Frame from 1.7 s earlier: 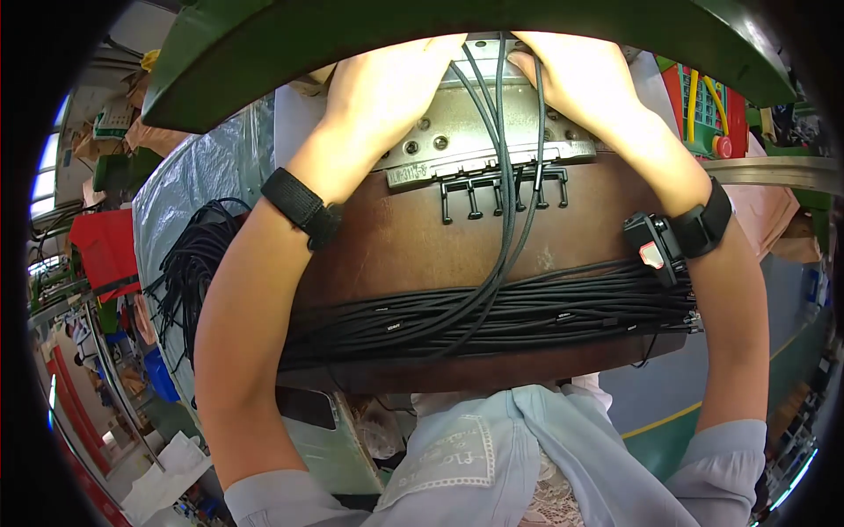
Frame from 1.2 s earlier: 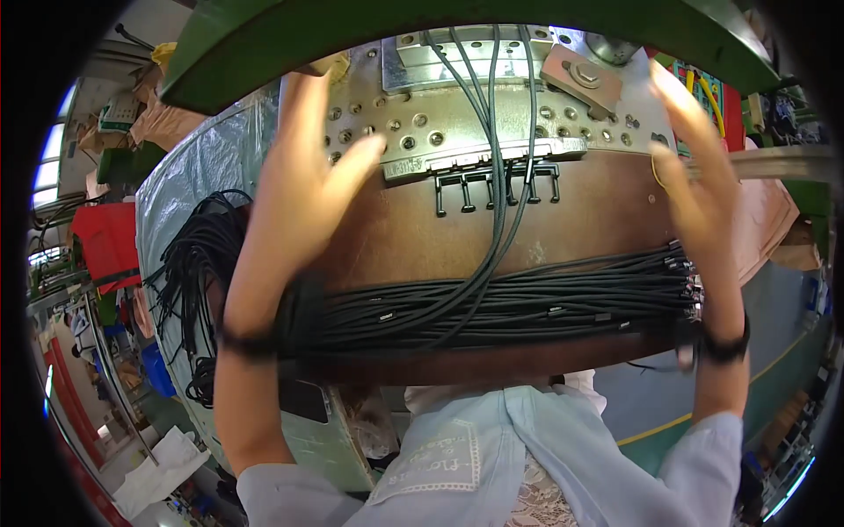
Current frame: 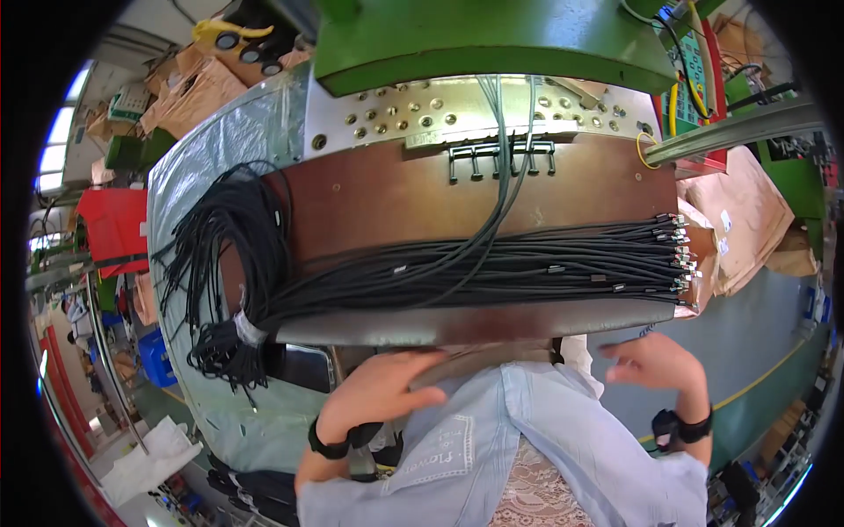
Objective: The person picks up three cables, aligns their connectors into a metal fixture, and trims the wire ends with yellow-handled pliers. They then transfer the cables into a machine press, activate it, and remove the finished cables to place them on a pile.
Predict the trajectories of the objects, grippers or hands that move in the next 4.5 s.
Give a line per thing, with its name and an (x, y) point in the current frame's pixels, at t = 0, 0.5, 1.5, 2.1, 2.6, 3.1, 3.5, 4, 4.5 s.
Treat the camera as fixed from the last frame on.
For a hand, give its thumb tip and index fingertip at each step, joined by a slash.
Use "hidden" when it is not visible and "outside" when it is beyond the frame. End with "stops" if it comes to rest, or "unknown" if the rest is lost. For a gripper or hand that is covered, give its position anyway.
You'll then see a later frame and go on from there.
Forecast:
slotted metal fixture bar: (491, 136) (491, 136) (542, 178) (533, 240) (523, 239) (528, 234) (537, 236) (543, 238) (543, 238)
black plastic comb-shaped runner: (502, 155) (582, 204) hidden hidden hidden hidden hidden hidden hidden
small bunch of black cables: (512, 165) (476, 204) (499, 189) stops
small bunch of black cables: hidden hidden (628, 272) (546, 293) (497, 296) (536, 301) (518, 302) (548, 307) (571, 310)
left hand: (442, 397)/(443, 353) (405, 307)/(393, 230) (625, 293)/(601, 282) (545, 296)/(568, 310) (496, 298)/(534, 315) (523, 302)/(564, 321) (517, 301)/(560, 312) (550, 310)/(578, 320) (594, 328)/(588, 366)
right hand: (626, 338)/(627, 323) (637, 189)/(634, 164) (581, 173)/(566, 160) (588, 240)/(587, 224) (545, 273)/(528, 252) (547, 250)/(537, 236) (555, 252)/(548, 239) (588, 243)/(590, 231) (601, 245)/(600, 234)

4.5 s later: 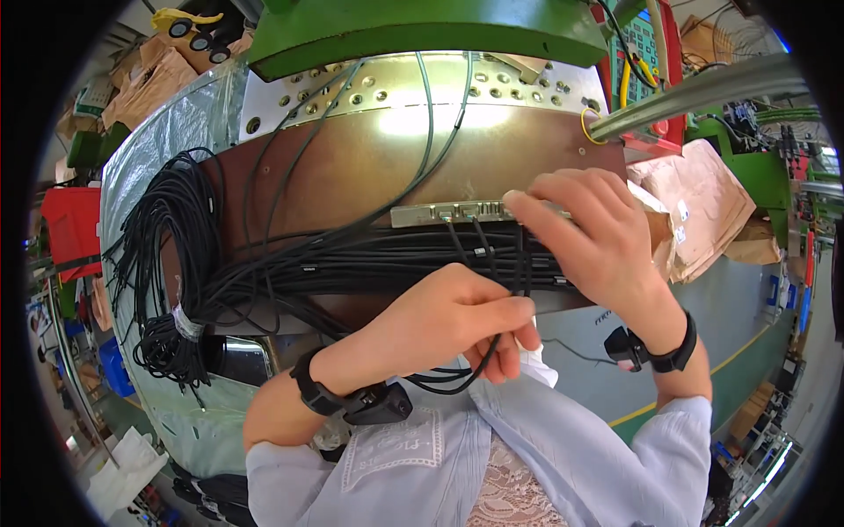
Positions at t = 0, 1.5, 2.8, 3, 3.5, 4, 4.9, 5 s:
slotted metal fixture bar: (481, 211) (470, 216) (474, 212) (469, 207) hidden hidden (415, 19) (415, 19)
small bunch of black cables: (435, 158) (434, 133) hidden hidden hidden hidden hidden hidden
small bunch of black cables: (508, 283) (511, 280) (511, 280) (488, 280) (394, 102) (433, 94) stops
left hand: (533, 299)/(530, 343) (406, 42)/(430, 50) (95, 304)/(123, 294) (344, 258)/(388, 259) (388, 4)/(409, 16) (399, 20)/(399, 16) (335, 160)/(339, 94) (354, 352)/(370, 309)
right hand: (539, 215)/(536, 201) (544, 217)/(545, 207) (506, 154)/(503, 124) (501, 216)/(486, 189) (471, 22)/(480, 26) (463, 31)/(470, 24) (587, 104)/(584, 59) (694, 222)/(695, 195)

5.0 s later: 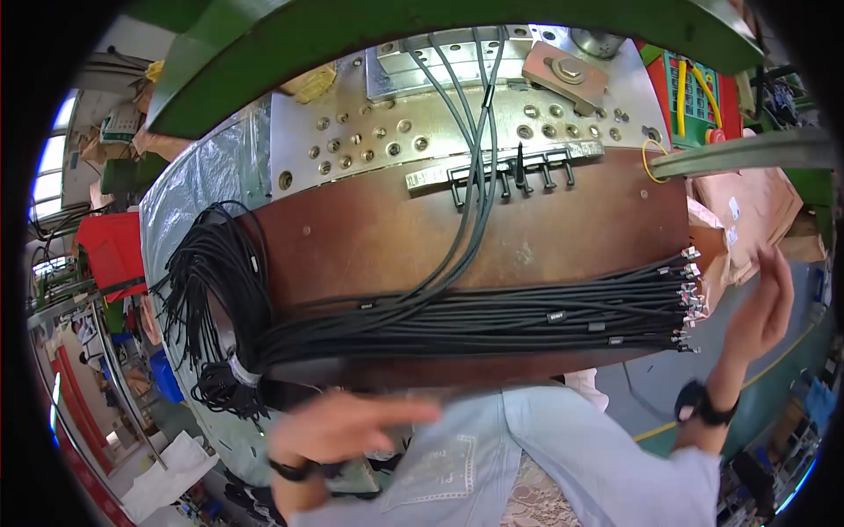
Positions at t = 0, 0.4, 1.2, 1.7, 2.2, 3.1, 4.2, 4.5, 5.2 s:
slotted metal fixture bar: (505, 165) (505, 165) (505, 165) (505, 165) (505, 165) (505, 166) (537, 247) (521, 245) (540, 243)
black plastic comb-shaped runner: (512, 173) (512, 173) (512, 173) (669, 205) hidden hidden hidden hidden hidden
small bunch of black cables: (483, 142) (483, 142) (483, 142) (454, 218) (456, 192) (481, 199) stops
small bunch of black cables: hidden hidden hidden hidden hidden (501, 302) (475, 327) (498, 323) (517, 322)
left hand: (410, 409)/(424, 365) (377, 370)/(377, 367) (502, 460)/(532, 395) (364, 335)/(352, 282) (318, 297)/(311, 262) (508, 329)/(532, 322) (484, 341)/(506, 342) (491, 337)/(517, 350) (502, 329)/(556, 348)
right hand: (751, 269)/(754, 238) (619, 331)/(629, 310) (725, 249)/(732, 220) (671, 214)/(672, 170) (626, 329)/(661, 297) (545, 170)/(537, 145) (545, 233)/(543, 225) (539, 245)/(534, 232) (563, 248)/(561, 239)

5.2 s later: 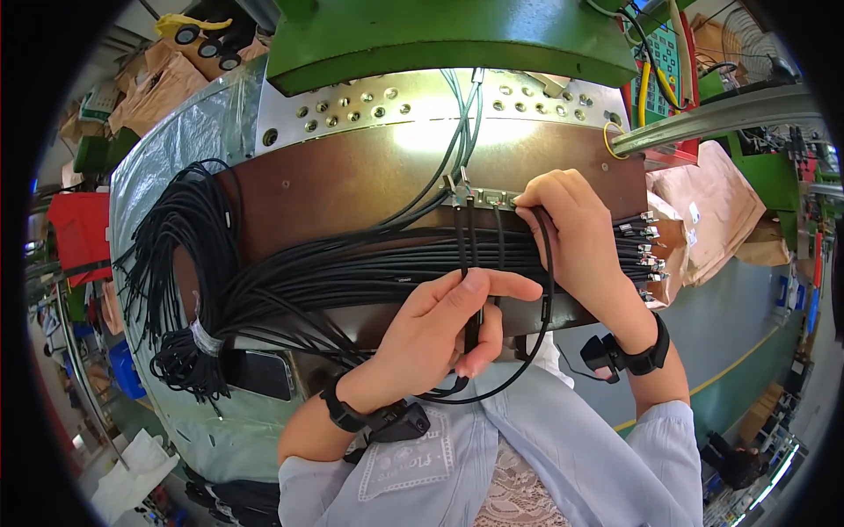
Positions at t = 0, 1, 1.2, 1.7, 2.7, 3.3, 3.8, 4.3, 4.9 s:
slotted metal fixture bar: (508, 200) (535, 203) (542, 203) (528, 203) (533, 203) (533, 203) (447, 134) hidden hidden
slotted metal fixture bar: hidden hidden hidden hidden (451, 45) (457, 101) (479, 139) stops
black plastic comb-shaped runner: hidden hidden hidden hidden (454, 47) (467, 119) (498, 166) stops
small bunch of black cables: (459, 155) (459, 155) (459, 155) (459, 155) (464, 144) (97, 313) hidden hidden hidden
small bunch of black cables: (485, 279) (527, 288) (543, 275) (538, 285) (538, 285) (538, 285) (495, 258) (421, 142) (469, 131)
left hand: (476, 270)/(527, 295) (549, 243)/(587, 281) (575, 296)/(591, 339) (401, 84)/(426, 99) (461, 110)/(492, 157) (65, 336)/(80, 340) (518, 245)/(532, 265) (431, 19)/(457, 39) (420, 24)/(421, 22)
right hand: (528, 210)/(527, 198) (573, 207)/(573, 196) (590, 201)/(599, 193) (592, 230)/(579, 218) (488, 57)/(494, 61) (504, 109)/(501, 88) (516, 142)/(494, 116) (505, 24)/(507, 46) (488, 39)/(498, 27)

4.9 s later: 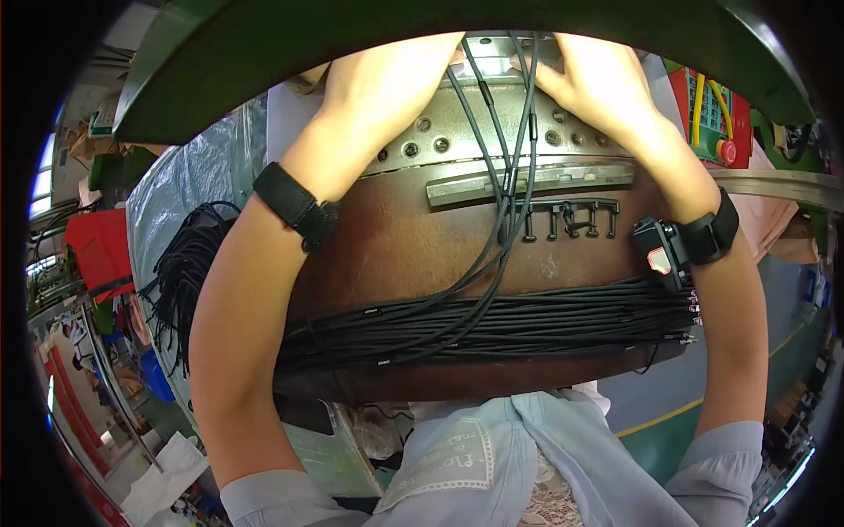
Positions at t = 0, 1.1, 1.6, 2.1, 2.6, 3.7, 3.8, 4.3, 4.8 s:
slotted metal fixture bar: (530, 180) (530, 180) (530, 180) (530, 180) (530, 180) (597, 255) (593, 263) (588, 308) (588, 308)
black plastic comb-shaped runner: (561, 216) (561, 216) (561, 216) (561, 216) (620, 264) hidden hidden hidden hidden
small bunch of black cables: (509, 145) (501, 230) stops
small bunch of black cables: hidden hidden hidden hidden hidden (680, 358) (663, 369) (561, 343) (557, 340)
left hand: (451, 31)/(451, 27) (404, 424)/(406, 410) (377, 367)/(375, 360) (399, 395)/(377, 395) (523, 344)/(530, 323) (678, 385)/(667, 372) (670, 392)/(661, 388) (564, 360)/(579, 363) (561, 337)/(576, 361)
right hand: (531, 45)/(540, 29) (697, 320)/(706, 300) (618, 331)/(625, 311) (623, 380)/(625, 368) (641, 259)/(636, 239) (615, 234)/(602, 210) (616, 240)/(605, 217) (632, 259)/(631, 245) (601, 309)/(600, 308)

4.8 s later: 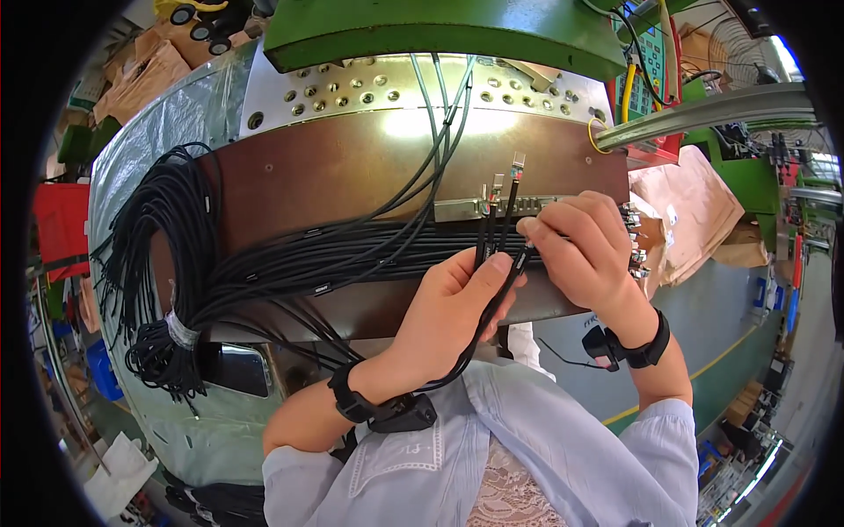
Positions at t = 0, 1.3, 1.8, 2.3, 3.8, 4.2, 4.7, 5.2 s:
slotted metal fixture bar: hidden hidden hidden hidden hidden hidden (471, 79) (494, 127)
slotted metal fixture bar: (521, 207) (510, 208) (516, 208) (529, 205) (500, 204) (512, 205) (512, 205) (498, 194)
black plastic comb-shaped runner: hidden hidden hidden hidden hidden hidden (490, 92) (501, 135)
small bunch of black cables: (439, 152) (439, 152) (439, 152) (439, 152) (439, 152) (445, 91) (246, 300) hidden
small bunch of black cables: (494, 261) (483, 278) (491, 280) (551, 285) (542, 273) (548, 275) (548, 275) (536, 281)
left hand: (499, 254)/(516, 284) (484, 266)/(511, 305) (494, 259)/(520, 290) (536, 293)/(549, 295) (385, 30)/(415, 41) (462, 33)/(492, 58) (74, 277)/(93, 316) (430, 246)/(453, 237)
right hand: (536, 237)/(533, 222) (507, 226)/(497, 213) (525, 214)/(524, 201) (568, 209)/(575, 202) (573, 214)/(566, 197) (512, 7)/(510, 38) (520, 107)/(516, 94) (535, 192)/(521, 166)

